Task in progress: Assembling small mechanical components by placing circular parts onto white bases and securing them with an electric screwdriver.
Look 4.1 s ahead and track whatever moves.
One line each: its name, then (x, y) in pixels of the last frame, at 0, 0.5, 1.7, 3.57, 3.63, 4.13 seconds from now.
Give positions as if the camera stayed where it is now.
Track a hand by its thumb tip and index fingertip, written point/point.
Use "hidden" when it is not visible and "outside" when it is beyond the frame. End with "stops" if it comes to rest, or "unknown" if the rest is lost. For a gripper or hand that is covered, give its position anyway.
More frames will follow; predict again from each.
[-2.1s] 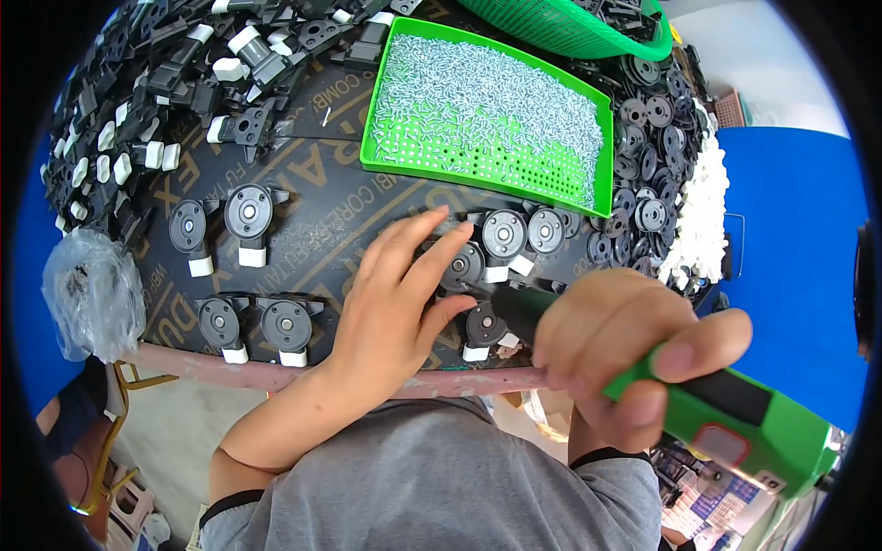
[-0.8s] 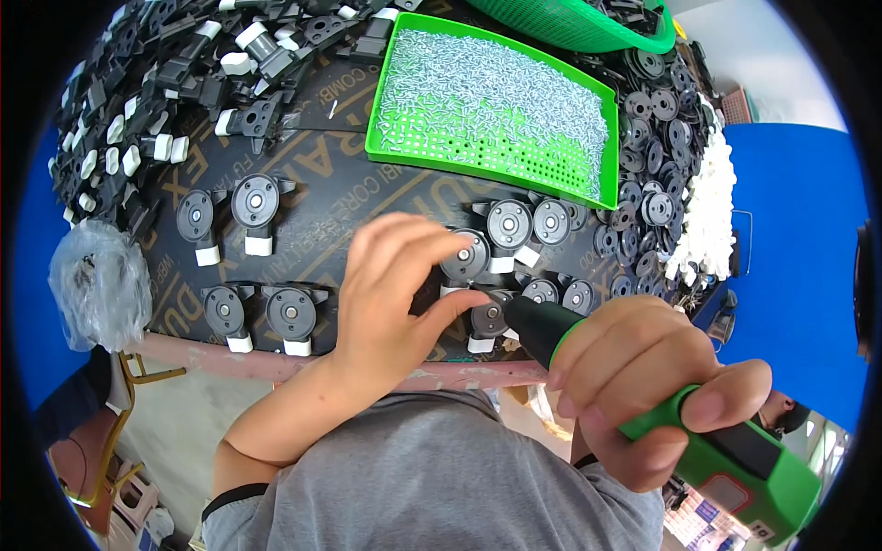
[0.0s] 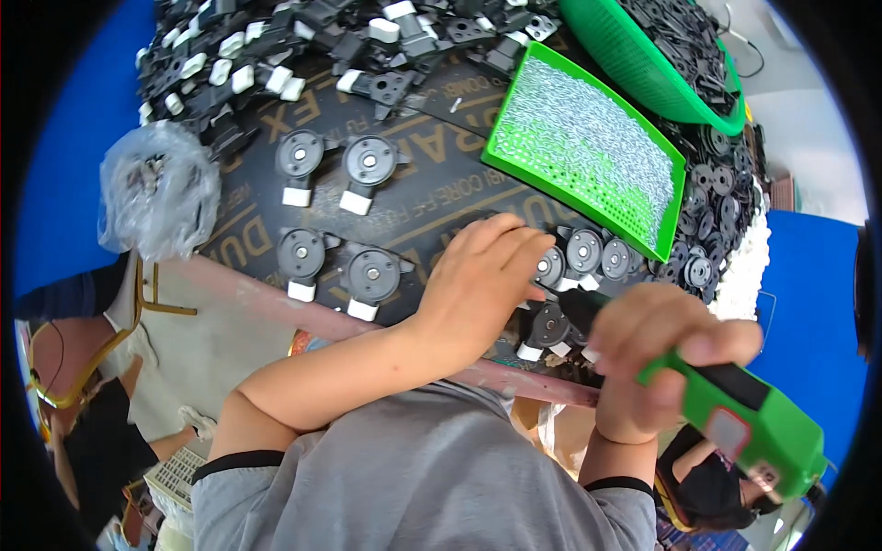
green electric screwdriver: (696, 390) (782, 294) (731, 413) (770, 361) (752, 388) (751, 272)
black disc assembly with white end: (372, 275) (391, 281) (507, 300) stops
left hand: (532, 294)/(554, 236) (376, 305)/(403, 245) (506, 326)/(521, 275) (504, 331)/(517, 267) (506, 327)/(521, 266) (507, 330)/(519, 274)
right hand: (668, 397)/(706, 348) (782, 246)/(791, 231) (749, 428)/(769, 384) (787, 319)/(797, 296) (782, 401)/(801, 358) (728, 217)/(748, 205)

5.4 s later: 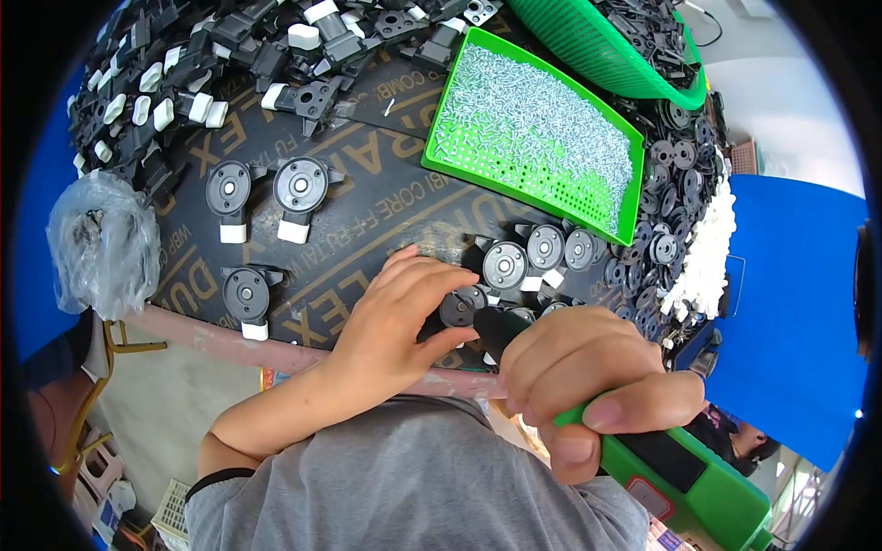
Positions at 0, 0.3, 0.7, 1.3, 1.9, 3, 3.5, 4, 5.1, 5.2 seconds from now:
green electric screwdriver: (627, 444) (642, 428) (727, 256) (720, 256) (630, 474) (611, 455) (598, 467) (586, 471) (731, 245) (726, 241)
black disc assembly with white end: (462, 306) (464, 307) (458, 305) (457, 305) (467, 302) (464, 302) (467, 302) (469, 302) (483, 334) (483, 334)
black disc assembly with white end: (300, 186) (300, 186) (300, 186) (300, 186) (300, 186) (300, 186) (300, 186) (300, 186) (408, 265) (429, 277)
left hand: (467, 333)/(470, 277) (467, 336)/(471, 278) (464, 337)/(467, 276) (462, 332)/(466, 274) (465, 329)/(475, 270) (462, 331)/(473, 273) (467, 329)/(478, 274) (466, 330)/(477, 274) (388, 287)/(404, 228) (412, 303)/(429, 243)
right hand: (544, 456)/(613, 406) (544, 441)/(609, 395) (728, 211)/(740, 200) (720, 212)/(738, 199) (580, 494)/(635, 446) (569, 493)/(621, 455) (542, 492)/(594, 455) (511, 487)/(568, 461) (711, 188)/(725, 177) (698, 180)/(714, 169)

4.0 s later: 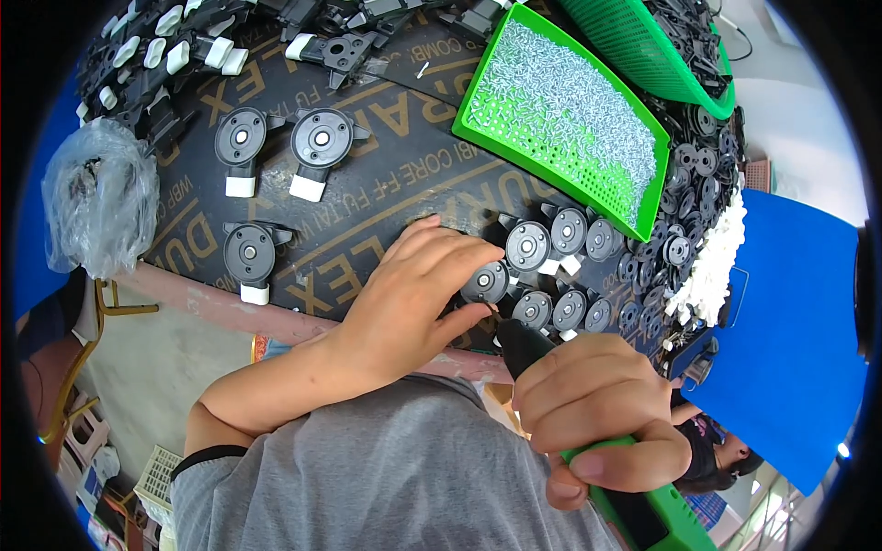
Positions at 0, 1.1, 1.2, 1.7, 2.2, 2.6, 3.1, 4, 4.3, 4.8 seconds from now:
green electric screwdriver: (613, 466) (750, 255) (746, 250) (743, 239) (766, 298) (691, 432) (697, 417) (747, 235) (748, 236) (671, 443)
black disc assembly with white end: (484, 281) (498, 319) stops
black disc assembly with white end: (321, 139) (427, 236) (447, 251) (465, 269) (467, 270) (475, 270) (472, 269) (476, 271) stops
left hand: (478, 310)/(497, 252) (401, 258)/(425, 197) (424, 277)/(449, 215) (461, 303)/(471, 241) (463, 306)/(476, 237) (467, 298)/(481, 240) (467, 299)/(483, 242) (470, 304)/(481, 238) (471, 303)/(481, 240) (474, 298)/(486, 239)
right hand: (534, 480)/(598, 454) (738, 197)/(751, 188) (727, 187)/(742, 179) (725, 180)/(737, 173) (781, 265)/(791, 239) (635, 431)/(683, 373) (609, 397)/(660, 342) (726, 177)/(741, 169) (728, 180)/(744, 172) (637, 447)/(686, 396)

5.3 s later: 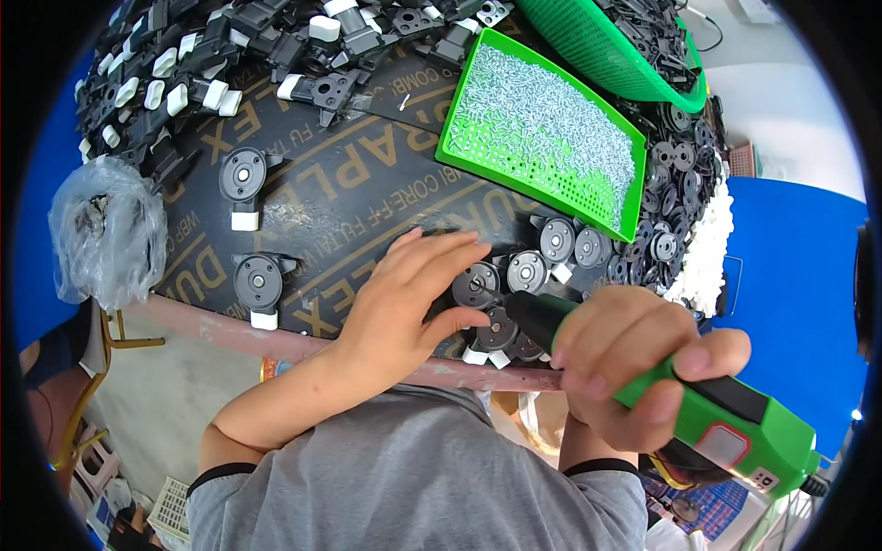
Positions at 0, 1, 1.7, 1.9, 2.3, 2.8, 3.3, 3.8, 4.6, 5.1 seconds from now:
green electric screwdriver: (675, 395) (666, 439) (677, 407) (739, 330) (736, 254) (748, 278) (733, 264) (727, 255) (684, 422) (661, 412)
left hand: (475, 313)/(483, 255) (471, 308)/(477, 277) (475, 313)/(474, 260) (476, 321)/(474, 260) (471, 324)/(467, 257) (571, 305)/(575, 214) (552, 240)/(548, 184) (506, 167)/(498, 153) (472, 315)/(484, 250) (470, 319)/(491, 260)
right hand: (664, 415)/(695, 357) (661, 475)/(701, 423) (555, 403)/(608, 356) (731, 341)/(747, 299) (711, 198)/(719, 186) (754, 242)/(760, 225) (711, 211)/(725, 200) (697, 199)/(709, 189) (676, 450)/(716, 399) (646, 435)/(677, 370)

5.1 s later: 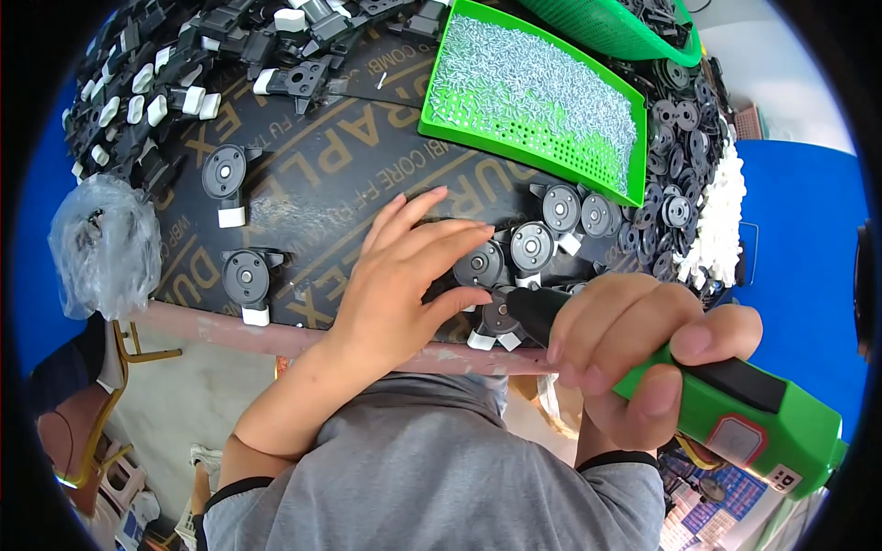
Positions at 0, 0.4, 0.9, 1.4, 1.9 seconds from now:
green electric screwdriver: (682, 390) (662, 411) (700, 416) (768, 210) (735, 178)
black disc assembly with white end: (245, 277) (245, 277) (245, 277) (293, 260) (443, 248)
left hand: (471, 300)/(486, 234) (470, 293)/(485, 233) (470, 300)/(478, 227) (300, 286)/(293, 238) (448, 283)/(448, 221)
right hand: (665, 420)/(698, 336) (587, 424)/(640, 365) (700, 454)/(753, 384) (750, 151)/(759, 139) (691, 117)/(703, 103)

